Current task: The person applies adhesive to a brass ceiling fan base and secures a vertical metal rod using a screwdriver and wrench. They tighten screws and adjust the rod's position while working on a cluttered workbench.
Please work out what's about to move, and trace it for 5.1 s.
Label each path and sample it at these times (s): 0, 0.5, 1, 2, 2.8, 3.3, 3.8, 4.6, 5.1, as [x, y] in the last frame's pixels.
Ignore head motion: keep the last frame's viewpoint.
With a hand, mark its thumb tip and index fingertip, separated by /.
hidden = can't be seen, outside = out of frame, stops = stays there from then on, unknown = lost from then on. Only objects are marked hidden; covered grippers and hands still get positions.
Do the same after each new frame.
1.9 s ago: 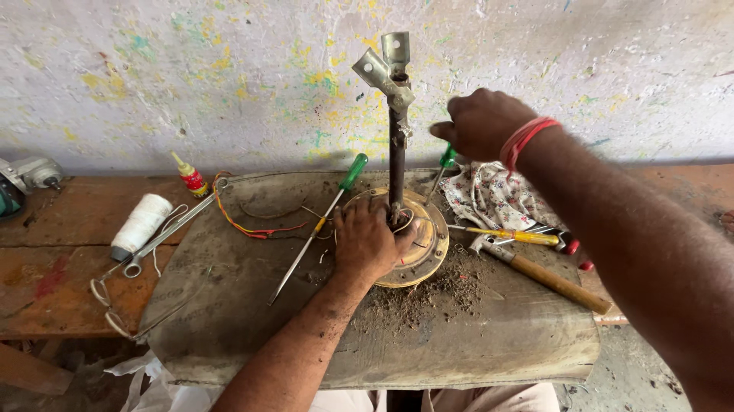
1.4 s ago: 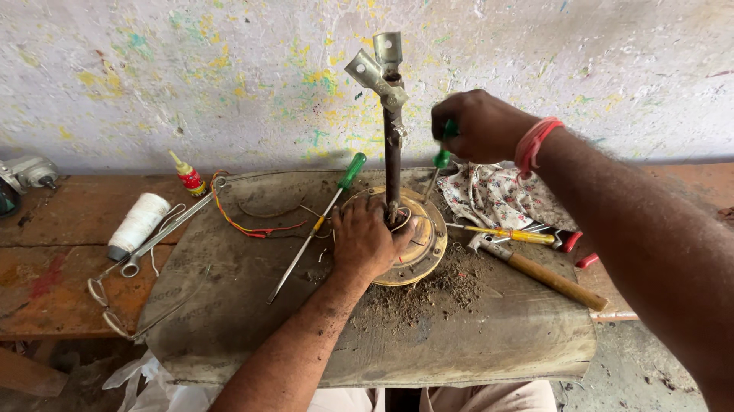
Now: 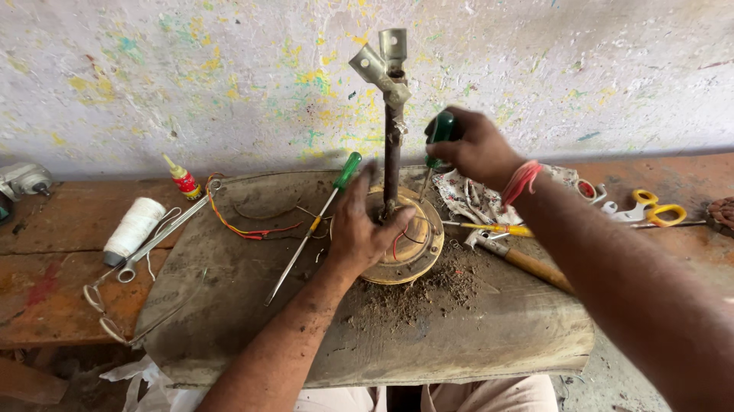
brass ceiling fan motor with metal rod: [390, 201] [383, 203] [381, 202] [371, 203] [381, 200] [385, 205] [392, 211] stops
screwdriver with translucent green handle: [432, 160] [454, 179] [478, 153] [500, 177] [523, 176] [485, 237] [479, 253] stops
yellow-handled scissors: [642, 211] [642, 211] [642, 211] [642, 211] [642, 211] [642, 211] [642, 211] [615, 203] [614, 204]
left hand: [409, 210]/[372, 164] [403, 131]/[396, 167] [405, 134]/[397, 169] [388, 136]/[386, 170] [407, 138]/[404, 171] [422, 135]/[406, 161] [399, 207]/[397, 204] [359, 230]/[352, 211] [395, 272]/[381, 220]
right hand: [431, 154]/[432, 143] [453, 181]/[449, 175] [467, 187]/[459, 168] [479, 227]/[475, 207] [489, 221]/[489, 205] [500, 245]/[492, 226] [548, 227]/[557, 217] [627, 223]/[618, 221] [604, 202]/[588, 195]

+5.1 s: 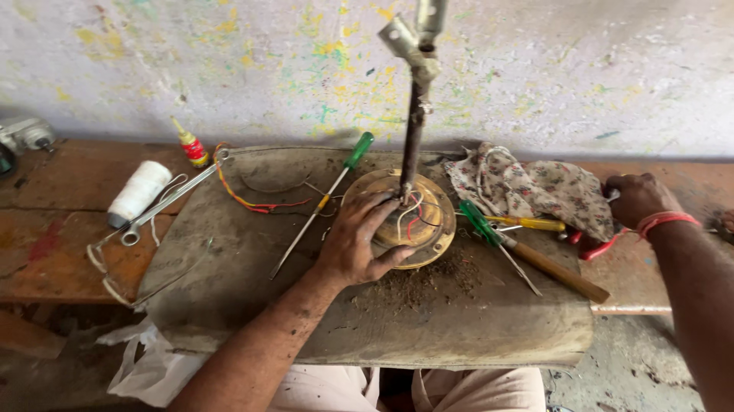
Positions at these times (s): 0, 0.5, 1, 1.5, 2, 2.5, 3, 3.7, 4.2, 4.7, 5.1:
steel offset ring wrench: hidden hidden [653, 187] [669, 167] [716, 165] [551, 223] [531, 154] [474, 104] [479, 115] [439, 248] [481, 227]
left hand: [409, 253]/[397, 199] [410, 247]/[395, 201] [412, 245]/[399, 201] [413, 242]/[399, 201] [392, 207]/[388, 175] [425, 176]/[414, 168] [415, 174]/[407, 168] [413, 177]/[411, 167] [415, 176]/[411, 172] [419, 165]/[410, 164] [420, 166]/[415, 165]
right hand: [619, 200]/[604, 191] [610, 198]/[602, 187] [673, 175]/[639, 164] [705, 154]/[686, 151] [690, 188]/[683, 185] [505, 229]/[495, 235] [480, 162]/[475, 169] [442, 127]/[444, 156] [452, 150]/[457, 149] [448, 263]/[433, 243] [489, 208]/[488, 201]

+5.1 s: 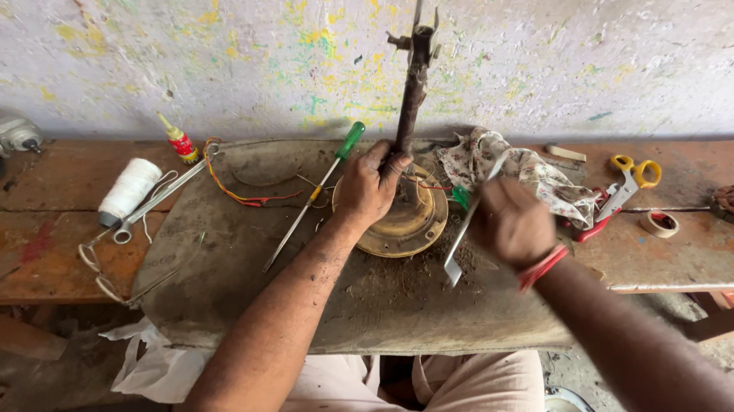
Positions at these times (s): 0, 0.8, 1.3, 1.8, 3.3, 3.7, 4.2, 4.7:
steel offset ring wrench: [473, 215] [535, 179] stops
left hand: [409, 155]/[405, 155] [406, 164]/[405, 160] [408, 163]/[401, 145] [410, 165]/[401, 149] [393, 173]/[388, 167] stops
right hand: [481, 196]/[479, 188] [410, 169]/[410, 166] [414, 172]/[418, 171] [425, 167]/[430, 158] [427, 172]/[428, 163] [426, 174]/[425, 169] [424, 173]/[427, 167] [430, 174]/[427, 171]

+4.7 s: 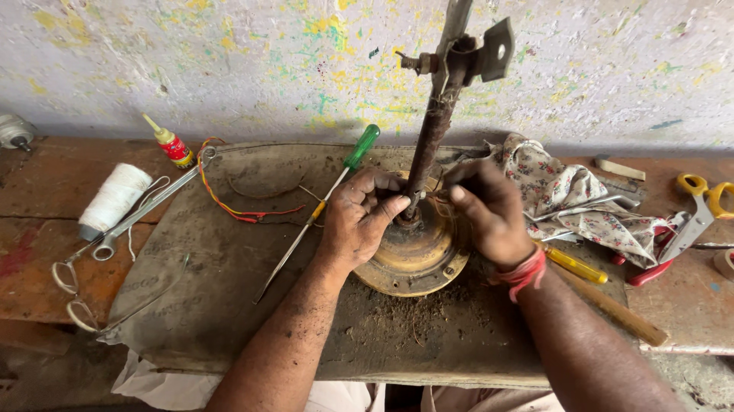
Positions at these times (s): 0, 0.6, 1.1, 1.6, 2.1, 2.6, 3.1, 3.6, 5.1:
right hand: [454, 200]/[451, 197] [458, 202]/[460, 196] [456, 198]/[454, 196] [446, 203]/[455, 191] [449, 204]/[452, 199] [450, 205]/[454, 195] [456, 206]/[461, 193] [464, 198]/[467, 194] [441, 191]/[439, 177]

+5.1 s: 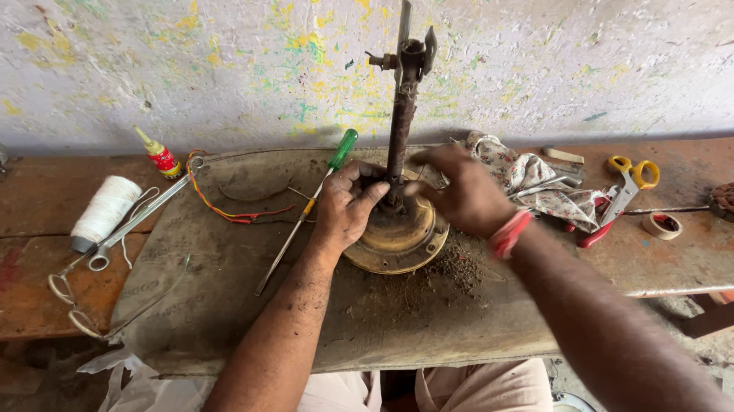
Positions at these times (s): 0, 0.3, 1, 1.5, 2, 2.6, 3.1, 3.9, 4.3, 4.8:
steel offset ring wrench: [537, 188] [539, 186] [577, 164] [557, 153] [532, 199] [563, 157] [537, 143] [473, 149] [476, 150] [458, 218]
floral cloth rag: [530, 181] [530, 181] [522, 185] [514, 188] [513, 182] [525, 190] stops
right hand: [419, 177]/[416, 165] [523, 180]/[510, 182] [568, 153]/[572, 135] [574, 158]/[555, 162] [531, 203]/[540, 203] [551, 172]/[557, 165] [513, 144]/[514, 152] [430, 160]/[433, 168] [424, 153]/[422, 173] [416, 204]/[423, 210]

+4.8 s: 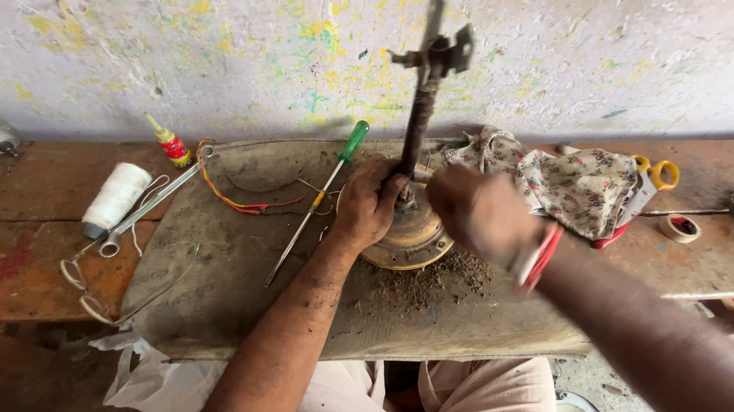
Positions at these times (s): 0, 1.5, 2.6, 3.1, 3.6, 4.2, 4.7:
steel offset ring wrench: [476, 212] [484, 134] [493, 116] [498, 138] [455, 246] [519, 209] [560, 186]
right hand: [432, 197]/[438, 203] [447, 145]/[446, 168] [452, 119]/[454, 157] [450, 134]/[450, 167] [416, 228]/[428, 226] [514, 192]/[520, 193] [443, 174]/[439, 162]

